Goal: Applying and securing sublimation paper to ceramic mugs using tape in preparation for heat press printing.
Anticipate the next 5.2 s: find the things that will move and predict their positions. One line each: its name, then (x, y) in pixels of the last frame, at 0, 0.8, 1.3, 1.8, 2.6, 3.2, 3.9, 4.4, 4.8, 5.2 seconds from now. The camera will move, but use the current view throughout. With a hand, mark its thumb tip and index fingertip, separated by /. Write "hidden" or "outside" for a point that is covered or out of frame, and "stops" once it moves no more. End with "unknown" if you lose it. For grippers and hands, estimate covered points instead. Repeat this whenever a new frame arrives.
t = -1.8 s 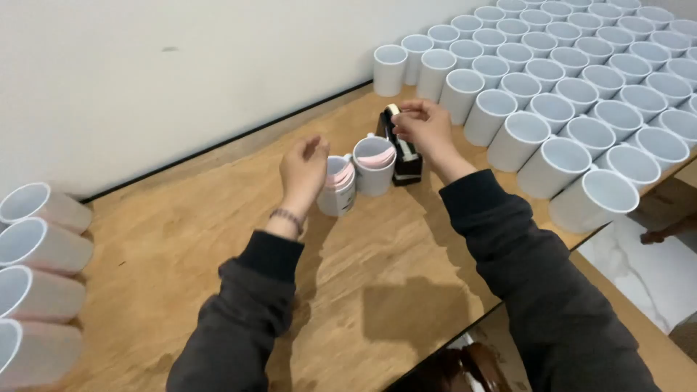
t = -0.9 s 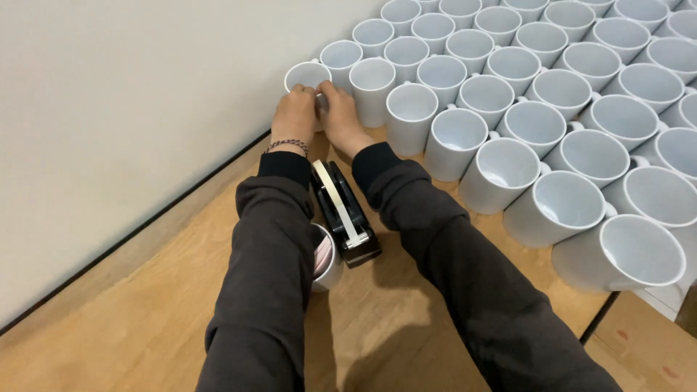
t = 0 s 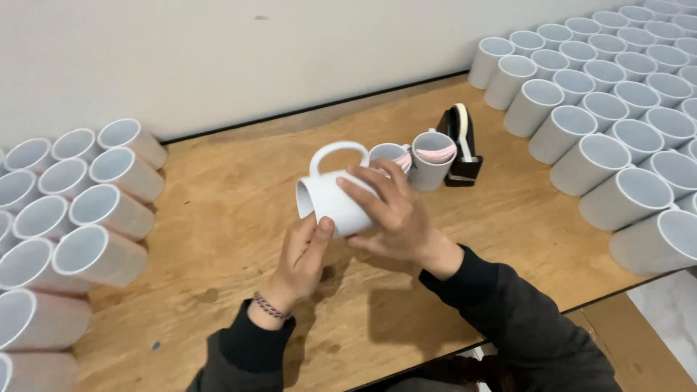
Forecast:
white ceramic mug: (338, 203) (281, 281) (298, 304) (284, 319) (296, 307) (291, 311) (294, 308) (303, 312) stops
pink sublimation paper sheet: hidden (377, 154) (317, 313) (303, 309) (310, 320) (305, 322) (305, 320) (311, 325) stops
left hand: (322, 220)/(348, 229) (254, 276)/(291, 261) (299, 302)/(320, 305) (288, 332)/(302, 295) (297, 322)/(315, 301) (295, 324)/(312, 305) (288, 318)/(298, 309) (297, 322)/(306, 311) (298, 322)/(309, 324) (297, 323)/(310, 319)
right hand: (340, 237)/(340, 183) (393, 139)/(388, 135) (292, 304)/(261, 294) (322, 333)/(308, 304) (331, 333)/(331, 306) (330, 341)/(329, 306) (447, 173)/(450, 158) (470, 150)/(465, 158) (472, 153)/(477, 156) (468, 167)/(470, 173)

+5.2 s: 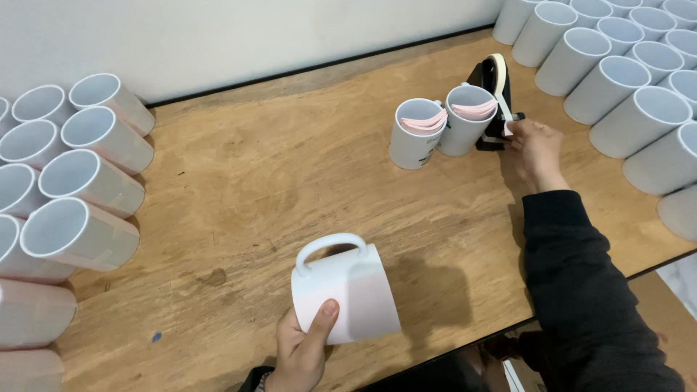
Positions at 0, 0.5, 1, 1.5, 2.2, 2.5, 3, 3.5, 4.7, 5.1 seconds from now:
white ceramic mug: (342, 294) (337, 296) (323, 290) (325, 292) (327, 299) (327, 300) (336, 301) (330, 298) (345, 273) (344, 275)
pink sublimation paper sheet: (347, 306) (343, 312) (331, 308) (331, 311) (334, 317) (337, 318) (340, 313) (332, 310) (346, 275) (345, 278)
small strip of tape: (509, 128) (513, 127) (346, 287) (349, 289) (346, 298) (345, 297) (344, 295) (337, 289) (344, 242) (344, 245)
left hand: (331, 305)/(344, 300) (326, 308)/(344, 287) (324, 308)/(344, 291) (328, 311)/(347, 293) (327, 320)/(346, 294) (330, 324)/(346, 311) (329, 317)/(348, 299) (317, 312)/(330, 304) (338, 313)/(328, 290) (339, 317)/(330, 301)
right hand: (509, 122)/(513, 129) (519, 119)/(519, 122) (356, 283)/(348, 293) (350, 287)/(353, 291) (355, 307)/(354, 302) (348, 298)/(340, 295) (347, 322)/(344, 282) (353, 328)/(354, 321) (382, 303)/(378, 232) (383, 309)/(379, 237)

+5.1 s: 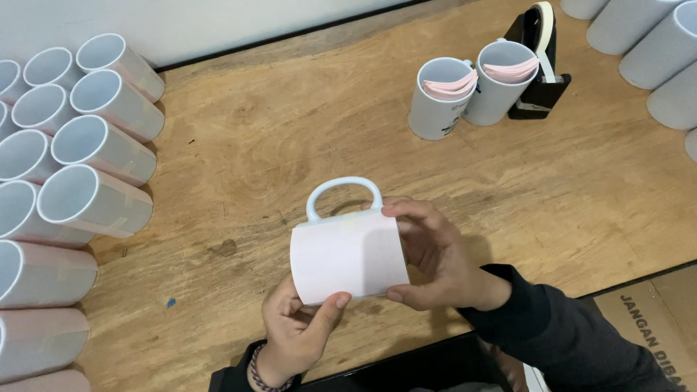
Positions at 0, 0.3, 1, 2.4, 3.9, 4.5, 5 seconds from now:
white ceramic mug: (347, 255) (348, 256) (350, 255) (340, 248) (298, 247) (294, 255) (322, 271)
pink sublimation paper sheet: (348, 258) (350, 260) (351, 258) (341, 249) (303, 252) (300, 261) (324, 273)
small strip of tape: (350, 222) (349, 224) (350, 222) hidden (287, 218) (288, 228) (315, 234)
small strip of tape: hidden hidden hidden (552, 89) (335, 284) hidden hidden
left hand: (342, 297)/(334, 280) (347, 301)/(334, 289) (344, 301)/(336, 288) (336, 286)/(334, 267) (310, 297)/(298, 277) (305, 305)/(296, 283) (316, 320)/(320, 289)
right hand: (387, 294)/(385, 216) (389, 295)/(387, 216) (391, 292)/(387, 209) (554, 83)/(572, 88) (340, 283)/(338, 281) (338, 277)/(370, 297) (339, 311)/(328, 295)

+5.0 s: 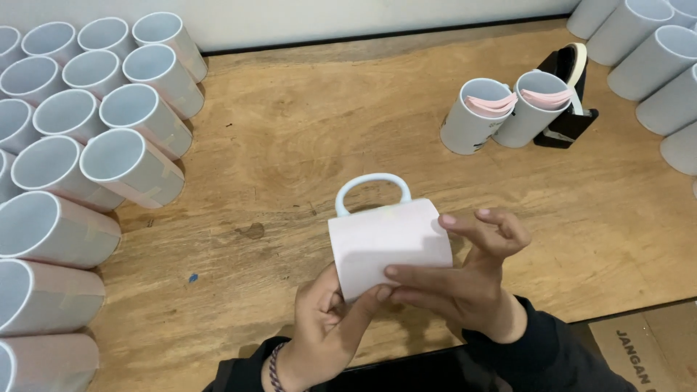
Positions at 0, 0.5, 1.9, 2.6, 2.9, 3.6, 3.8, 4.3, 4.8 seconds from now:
white ceramic mug: (390, 247) (391, 263) (371, 257) (358, 247) stops
pink sublimation paper sheet: (391, 250) (390, 268) hidden hidden hidden hidden hidden hidden hidden
pink sublimation paper sheet: hidden hidden hidden (553, 90) (551, 91) (550, 91) (550, 89) (544, 90) (558, 69)
small strip of tape: (387, 212) (403, 227) hidden hidden hidden hidden hidden hidden hidden
left hand: (383, 292)/(385, 265) (386, 304)/(372, 273) (312, 263)/(356, 264) (300, 285)/(335, 235) (300, 287)/(335, 234) (298, 290)/(334, 237) (297, 289)/(334, 237) (292, 291)/(333, 239) (294, 292)/(335, 233)
right hand: (401, 288)/(392, 271) (423, 348)/(440, 257) (490, 152)/(539, 80) (565, 77)/(560, 76) (568, 76)/(561, 82) (560, 75)/(556, 81) (559, 72)/(557, 81) (548, 91)/(545, 89) (601, 46)/(596, 35)

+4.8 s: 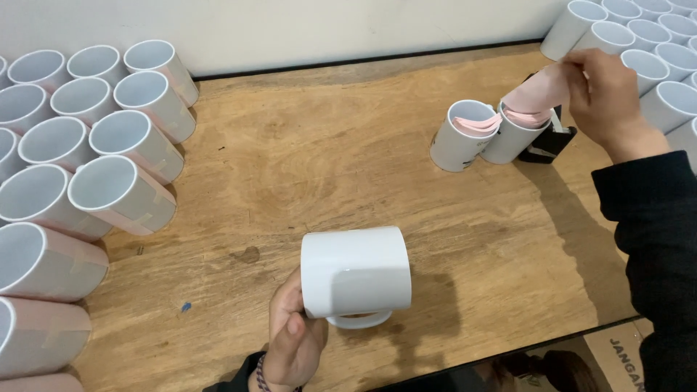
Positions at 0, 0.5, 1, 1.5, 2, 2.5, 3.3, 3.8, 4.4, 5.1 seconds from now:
white ceramic mug: (355, 271) (357, 275) (365, 277) (355, 266) (349, 262) (343, 259) (338, 262) (335, 262) (320, 258) (353, 277)
pink sublimation paper sheet: (537, 90) (557, 95) (401, 263) (410, 323) (410, 323) (387, 341) (386, 359) (373, 359) (406, 313) (350, 292)
left hand: (297, 319)/(335, 255) (296, 319)/(330, 262) (360, 311)/(364, 261) (328, 276)/(341, 251) (325, 267)/(334, 243) (323, 267)/(328, 239) (321, 262)/(332, 248) (312, 267)/(326, 240) (302, 258)/(313, 241) (343, 282)/(349, 259)
right hand: (574, 69)/(569, 60) (541, 78)/(548, 63) (404, 253)/(399, 254) (393, 268)/(408, 266) (382, 360)/(410, 288) (393, 349)/(388, 305) (394, 346)/(381, 325) (380, 378)/(361, 283) (422, 324)/(416, 260) (378, 307)/(381, 266)

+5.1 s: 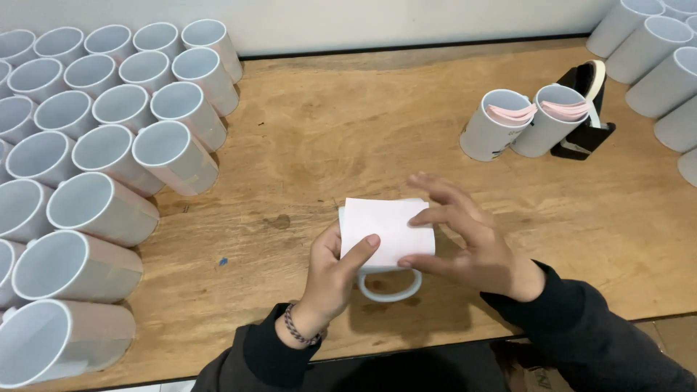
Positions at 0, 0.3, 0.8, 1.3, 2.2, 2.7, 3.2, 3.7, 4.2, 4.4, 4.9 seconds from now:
white ceramic mug: (384, 236) (393, 238) (400, 238) (396, 242) (393, 243) (392, 243) (394, 244) stops
pink sublimation paper sheet: (389, 232) (399, 237) (421, 221) (413, 222) (413, 224) (412, 224) (419, 227) (419, 226) (420, 228) (424, 229) (423, 237)
left hand: (375, 237)/(381, 221) (385, 247)/(384, 220) (388, 243)/(393, 229) (387, 244)/(397, 235) (386, 242)/(394, 247) (386, 243)/(392, 251) (385, 248)/(393, 249) (386, 247)/(394, 245) (386, 250)/(389, 262) (388, 253)/(385, 275) (390, 254)/(392, 267)
right hand: (406, 263)/(413, 225) (414, 272)/(414, 230) (426, 279)/(432, 223) (423, 278)/(427, 222) (420, 280)/(422, 220) (419, 279)/(423, 219) (422, 282)/(428, 221) (423, 278)/(426, 220) (425, 280)/(428, 223) stops

